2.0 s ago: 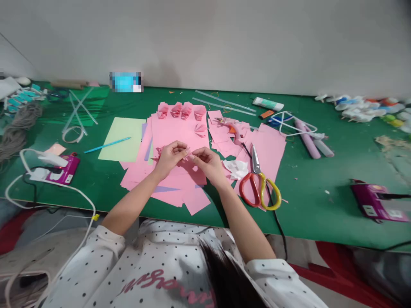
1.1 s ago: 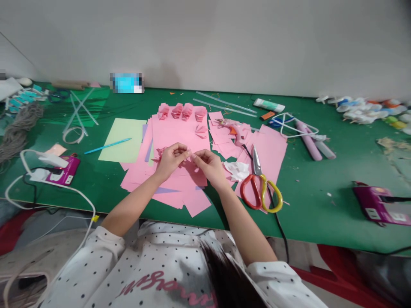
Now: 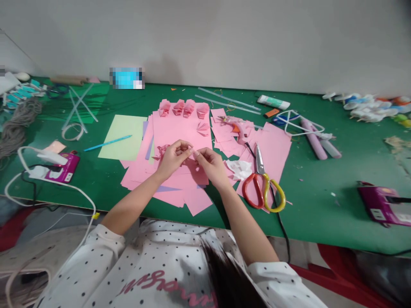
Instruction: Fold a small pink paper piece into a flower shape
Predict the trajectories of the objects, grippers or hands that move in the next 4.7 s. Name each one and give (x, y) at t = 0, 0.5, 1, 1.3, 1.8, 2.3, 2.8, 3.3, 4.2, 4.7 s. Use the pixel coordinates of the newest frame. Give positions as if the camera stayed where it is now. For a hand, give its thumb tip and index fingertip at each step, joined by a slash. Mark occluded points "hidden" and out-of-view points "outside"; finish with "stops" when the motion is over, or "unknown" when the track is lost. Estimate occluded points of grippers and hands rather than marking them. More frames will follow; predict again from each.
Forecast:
left hand: (196, 150)/(191, 149) (195, 148)/(190, 149) (195, 148)/(190, 149) (195, 149)/(189, 150) (195, 149)/(190, 151) (196, 150)/(191, 154) (195, 153)/(191, 155) (195, 151)/(191, 154) (195, 149)/(191, 156) (196, 151)/(191, 158)
right hand: (194, 152)/(195, 159) (192, 153)/(194, 156) (193, 152)/(193, 155) (193, 152)/(194, 156) (194, 152)/(196, 157) (194, 151)/(195, 157) (194, 152)/(197, 158) (194, 153)/(195, 158) (193, 154)/(193, 158) (193, 154)/(193, 150)

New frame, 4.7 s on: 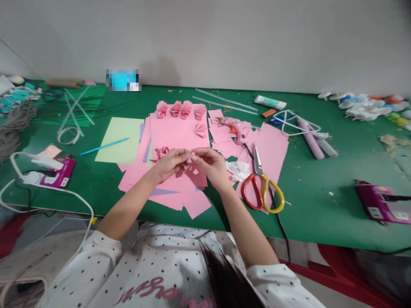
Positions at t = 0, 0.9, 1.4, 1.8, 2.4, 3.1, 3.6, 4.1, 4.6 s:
right hand: (191, 157)/(191, 153) (197, 151)/(194, 154) (195, 152)/(194, 155) (196, 153)/(194, 156) (194, 152)/(193, 157) (193, 153)/(196, 159) (196, 150)/(197, 157) (192, 155)/(191, 148) (188, 157)/(189, 152)

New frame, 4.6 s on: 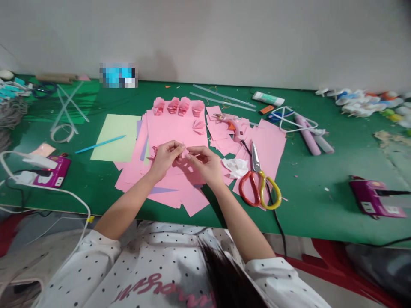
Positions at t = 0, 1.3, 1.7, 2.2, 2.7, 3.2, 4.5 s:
right hand: (186, 155)/(187, 150) (189, 152)/(192, 153) (187, 153)/(189, 154) (188, 153)/(188, 159) (188, 153)/(190, 160) (187, 153)/(190, 161) (184, 157)/(185, 156)

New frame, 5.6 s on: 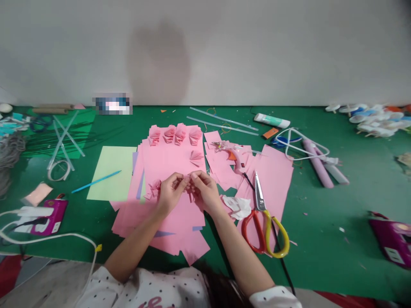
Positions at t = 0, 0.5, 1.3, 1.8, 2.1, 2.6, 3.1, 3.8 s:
right hand: (191, 175)/(190, 178) (190, 177)/(189, 180) (188, 179)/(191, 182) (188, 180)/(191, 182) (189, 180)/(191, 183) (189, 180)/(191, 184) (189, 180)/(192, 184) (189, 180)/(191, 189)

